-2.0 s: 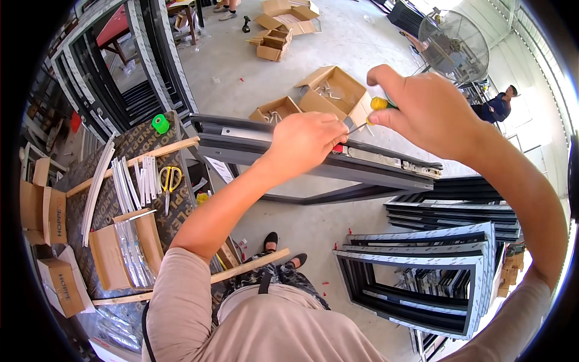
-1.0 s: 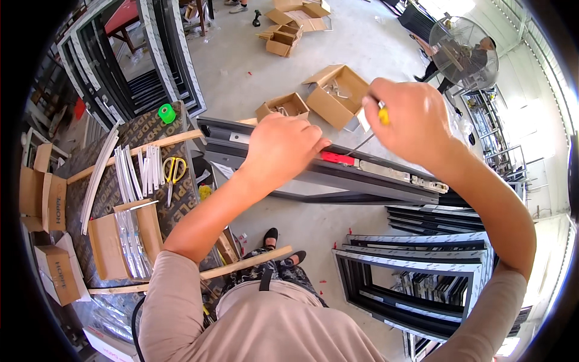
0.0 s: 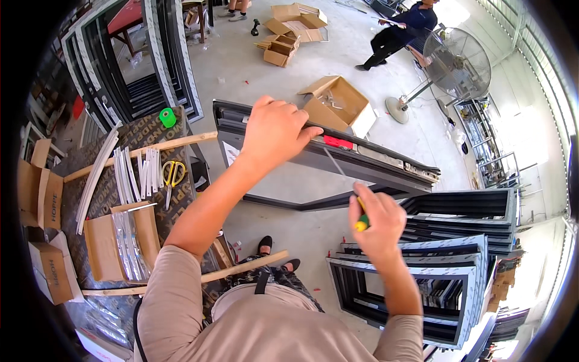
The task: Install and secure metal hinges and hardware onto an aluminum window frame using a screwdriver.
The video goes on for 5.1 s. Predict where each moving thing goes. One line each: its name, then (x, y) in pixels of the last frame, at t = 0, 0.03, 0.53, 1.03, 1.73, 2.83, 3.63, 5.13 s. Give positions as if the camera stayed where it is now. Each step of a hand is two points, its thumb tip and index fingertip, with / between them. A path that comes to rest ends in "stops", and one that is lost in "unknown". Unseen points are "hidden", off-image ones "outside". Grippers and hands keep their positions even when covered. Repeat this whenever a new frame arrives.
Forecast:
green and yellow T-handle screwdriver: (357, 201) (354, 201) (337, 198) (340, 208) (388, 160) (420, 177) (419, 172) (421, 171)
dark aluminum window frame: (318, 156) (319, 156) (317, 155) (324, 154) (369, 153) (392, 170) stops
left hand: (317, 133)/(298, 126) (316, 132)/(297, 126) (310, 130)/(291, 124) (309, 125)/(304, 117) (322, 96)/(318, 68) (413, 172)/(421, 166) (409, 165)/(415, 157) (405, 165)/(414, 162)
right hand: (355, 198)/(358, 185) (352, 200)/(355, 187) (332, 193)/(338, 183) (336, 196)/(349, 190) (385, 157)/(397, 153) (413, 176)/(419, 172) (411, 172)/(419, 169) (419, 173)/(417, 168)

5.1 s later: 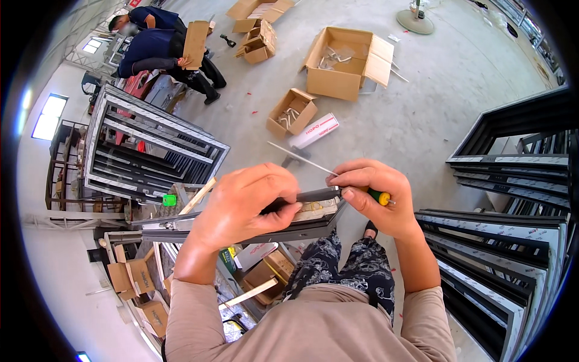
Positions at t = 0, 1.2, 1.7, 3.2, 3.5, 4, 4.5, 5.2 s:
green and yellow T-handle screwdriver: (353, 183) (339, 168) (342, 176) (349, 204) (349, 202) (346, 189) (349, 192) (364, 185)
dark aluminum window frame: (258, 224) (242, 215) (250, 215) (285, 221) (268, 219) (260, 212) (274, 209) (255, 212)
left hand: (289, 202)/(288, 199) (261, 140)/(272, 158) (264, 154)/(265, 158) (286, 203)/(284, 199) (289, 199)/(286, 191) (282, 193)/(283, 188) (277, 190)/(270, 185) (285, 188)/(285, 173)
right hand: (344, 193)/(337, 183) (340, 177)/(336, 169) (336, 185)/(336, 174) (329, 202)/(335, 187) (332, 198)/(333, 183) (335, 187)/(337, 176) (338, 187)/(339, 180) (336, 183)/(336, 162)

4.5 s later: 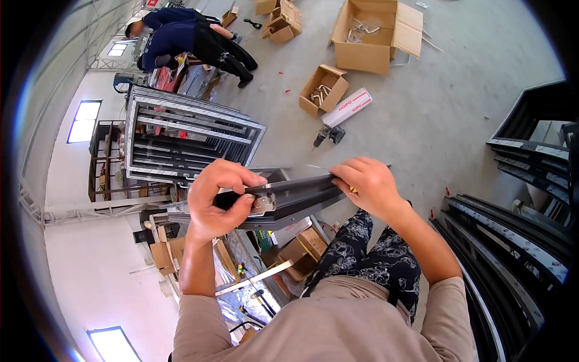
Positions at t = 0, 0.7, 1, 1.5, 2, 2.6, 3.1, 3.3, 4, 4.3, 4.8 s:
green and yellow T-handle screwdriver: (349, 186) (327, 196) (305, 192) (304, 182) (309, 189) (274, 173) (293, 210) (290, 207) hidden hidden hidden
dark aluminum window frame: (262, 206) (228, 215) (211, 219) (208, 214) (210, 208) (203, 213) (205, 218) (207, 219) (215, 218) (214, 218) (210, 212)
left hand: (248, 194)/(239, 191) (258, 192)/(256, 177) (259, 199)/(256, 181) (262, 191)/(258, 178) (266, 187)/(259, 174) (242, 204)/(227, 197) (245, 207)/(230, 200) (245, 209)/(230, 202) (264, 212)/(254, 200) (265, 212)/(252, 204) (247, 200)/(238, 189)
right hand: (338, 181)/(338, 173) (300, 191)/(292, 171) (287, 190)/(286, 182) (285, 185)/(296, 180) (291, 179)/(295, 176) (299, 190)/(273, 181) (300, 206)/(279, 197) (304, 207)/(282, 199) (307, 212)/(294, 211) (295, 209)/(288, 212) (300, 196)/(289, 193)

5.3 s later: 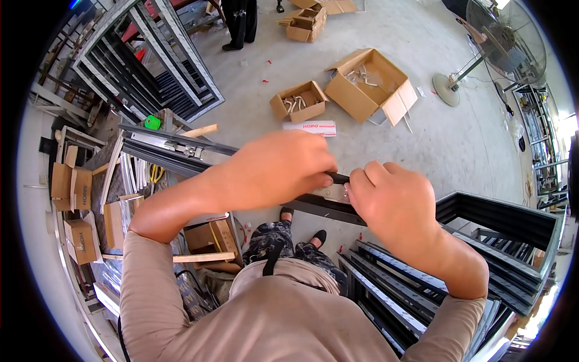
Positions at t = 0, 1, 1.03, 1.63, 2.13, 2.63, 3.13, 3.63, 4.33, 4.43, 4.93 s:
green and yellow T-handle screwdriver: hidden hidden hidden hidden (397, 221) (384, 195) (369, 191) (373, 194) (369, 196) (375, 197) (374, 225)
dark aluminum window frame: (249, 172) (246, 177) (246, 177) (260, 181) (273, 168) (274, 158) (265, 161) (236, 152) (249, 161) (250, 153) (246, 144)
left hand: (319, 184)/(327, 171) (303, 179)/(305, 168) (305, 180)/(307, 168) (324, 184)/(324, 174) (351, 172)/(349, 168) (348, 158)/(349, 150) (344, 163)/(342, 151) (354, 166)/(342, 161) (329, 156)/(322, 148) (336, 157)/(326, 148) (329, 183)/(307, 173)
right hand: (368, 205)/(367, 191) (368, 203)/(367, 192) (367, 203)/(367, 191) (432, 164)/(433, 160) (394, 199)/(398, 184) (374, 181)/(376, 168) (362, 179)/(367, 169) (371, 180)/(375, 178) (368, 181)/(372, 175) (378, 178)/(379, 175) (385, 207)/(386, 205)

